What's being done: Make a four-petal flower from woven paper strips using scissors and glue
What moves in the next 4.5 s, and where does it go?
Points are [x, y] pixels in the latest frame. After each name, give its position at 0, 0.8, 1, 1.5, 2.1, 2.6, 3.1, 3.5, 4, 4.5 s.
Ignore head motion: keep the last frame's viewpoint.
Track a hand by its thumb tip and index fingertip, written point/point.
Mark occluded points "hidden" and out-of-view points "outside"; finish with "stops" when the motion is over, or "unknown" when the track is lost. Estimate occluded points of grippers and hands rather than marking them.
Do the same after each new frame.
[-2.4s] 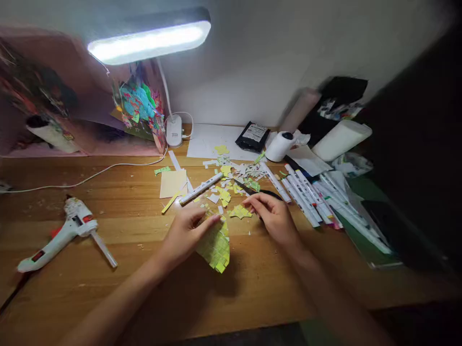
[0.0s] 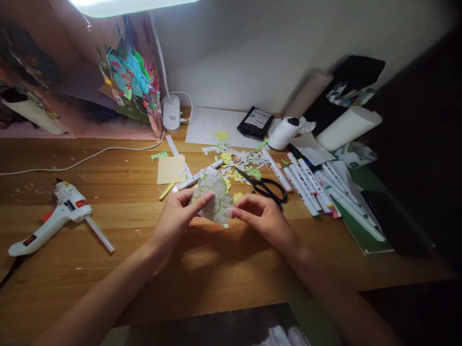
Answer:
yellow-green woven paper piece: [215, 198] [218, 213] [221, 219] [219, 220] [219, 217] [220, 217] [217, 213] [209, 208] [199, 200] [200, 202]
black scissors: [263, 185] [263, 185] [263, 185] [263, 185] [263, 185] [263, 185] [263, 185] [259, 188] [257, 197] [233, 233]
left hand: [215, 195]/[216, 197] [227, 213]/[223, 212] [230, 220]/[225, 222] [229, 220]/[221, 223] [230, 219]/[226, 217] [228, 215]/[229, 217] [226, 206]/[225, 201] [216, 200]/[214, 195] [206, 190]/[205, 188] [207, 192]/[204, 189]
right hand: [231, 212]/[234, 213] [236, 208]/[234, 205] [233, 210]/[237, 210] [244, 197]/[246, 205] [238, 208]/[238, 204] [238, 207]/[241, 205] [237, 200]/[241, 209] [262, 198]/[265, 187] [261, 195]/[245, 207] [241, 225]/[219, 245]

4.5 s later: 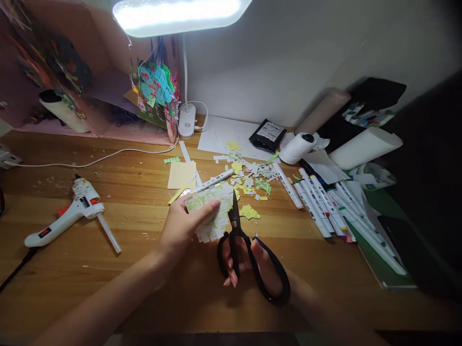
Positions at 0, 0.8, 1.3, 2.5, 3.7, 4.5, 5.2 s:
yellow-green woven paper piece: [211, 211] [212, 214] [213, 214] [196, 214] [201, 205] [201, 208] [198, 208]
black scissors: [244, 248] [244, 247] [245, 247] [244, 264] [242, 258] [241, 262] [239, 263]
left hand: [219, 202]/[215, 198] [225, 205]/[220, 202] [224, 205]/[220, 203] [212, 210]/[207, 208] [213, 214]/[211, 211] [203, 220]/[204, 216] [201, 219]/[203, 215]
right hand: [252, 241]/[226, 258] [253, 241]/[225, 257] [256, 243]/[228, 257] [256, 268]/[238, 276] [255, 262]/[232, 269] [247, 274]/[238, 276] [240, 281]/[238, 275]

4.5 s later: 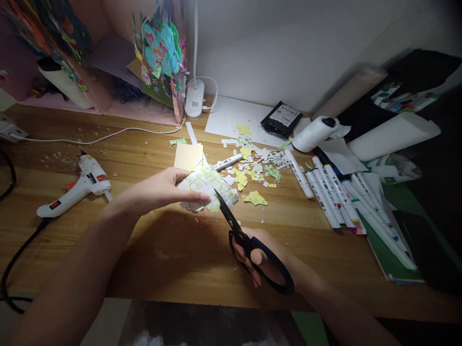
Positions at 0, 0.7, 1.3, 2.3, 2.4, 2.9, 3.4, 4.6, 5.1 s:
yellow-green woven paper piece: [207, 189] [205, 189] [210, 189] [220, 188] [226, 187] [232, 195] [231, 193] [214, 194] [202, 204]
black scissors: [247, 244] [246, 245] [247, 245] [249, 237] [251, 233] [254, 233] [254, 231] [251, 230] [268, 195]
left hand: [209, 201]/[211, 198] [207, 200]/[209, 197] [215, 195]/[215, 196] [227, 190]/[224, 197] [232, 188]/[229, 196] [240, 198]/[240, 206] [240, 196]/[237, 200] [224, 199]/[216, 204] [207, 213]/[207, 215]
right hand: [254, 256]/[242, 257] [246, 261]/[242, 256] [267, 253]/[237, 257] [277, 241]/[237, 248] [280, 240]/[239, 243] [271, 239]/[239, 241] [267, 239]/[243, 240] [245, 236]/[240, 239] [257, 196]/[268, 207]

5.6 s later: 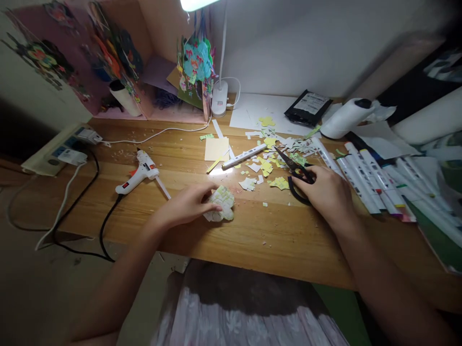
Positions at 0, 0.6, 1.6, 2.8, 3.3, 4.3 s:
white hot glue gun: [142, 172] [142, 173] [288, 190] [288, 194] [284, 195] [284, 204]
left hand: [224, 207]/[221, 198] [137, 188]/[128, 183] [228, 207]/[227, 203] [230, 202]/[233, 202] stops
right hand: [292, 177]/[298, 175] [293, 176]/[292, 168] [282, 202]/[268, 207] [281, 208]/[273, 225] [278, 209]/[273, 229] [276, 216]/[276, 239]

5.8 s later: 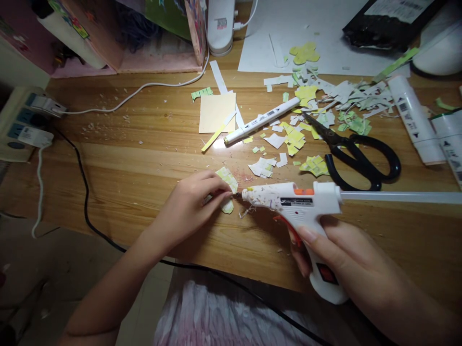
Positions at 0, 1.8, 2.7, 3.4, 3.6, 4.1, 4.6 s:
yellow-green woven paper piece: [225, 187] [226, 187] [226, 193] [217, 194] [210, 197] stops
white hot glue gun: [303, 211] [319, 215] [333, 203] [326, 195] [332, 183] [337, 186] [315, 210]
left hand: [229, 195]/[233, 198] [230, 195]/[231, 198] [235, 186]/[238, 186] [217, 197]/[216, 177] [212, 193]/[203, 178] [218, 243]/[215, 216] [222, 220]/[216, 217]
right hand: [293, 224]/[303, 265] [300, 234]/[309, 264] [319, 219]/[314, 250] [318, 209]/[312, 249] [329, 192]/[309, 222] [326, 195]/[303, 214] [303, 228]/[305, 255]

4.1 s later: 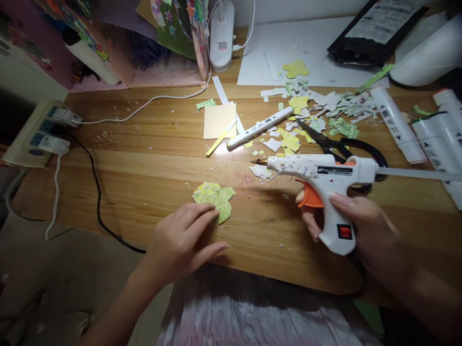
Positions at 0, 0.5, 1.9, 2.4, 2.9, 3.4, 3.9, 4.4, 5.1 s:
yellow-green woven paper piece: [214, 201] [215, 199] [215, 204] [204, 202] [208, 190] [220, 197] stops
white hot glue gun: [328, 182] [311, 204] [330, 194] [391, 162] [409, 159] [368, 176] [339, 191] [318, 216] [309, 224]
left hand: [223, 239]/[220, 214] [227, 217]/[221, 215] [217, 205]/[208, 184] [195, 220]/[213, 220] [183, 218]/[195, 222] [221, 224]/[225, 211] [229, 219]/[231, 214] stops
right hand: [319, 190]/[301, 209] [301, 220]/[305, 247] [320, 203]/[308, 232] [392, 171]/[354, 178] [403, 169]/[361, 174] [356, 187]/[324, 190] [329, 204]/[306, 212] [309, 228]/[320, 261] [301, 241]/[289, 246]

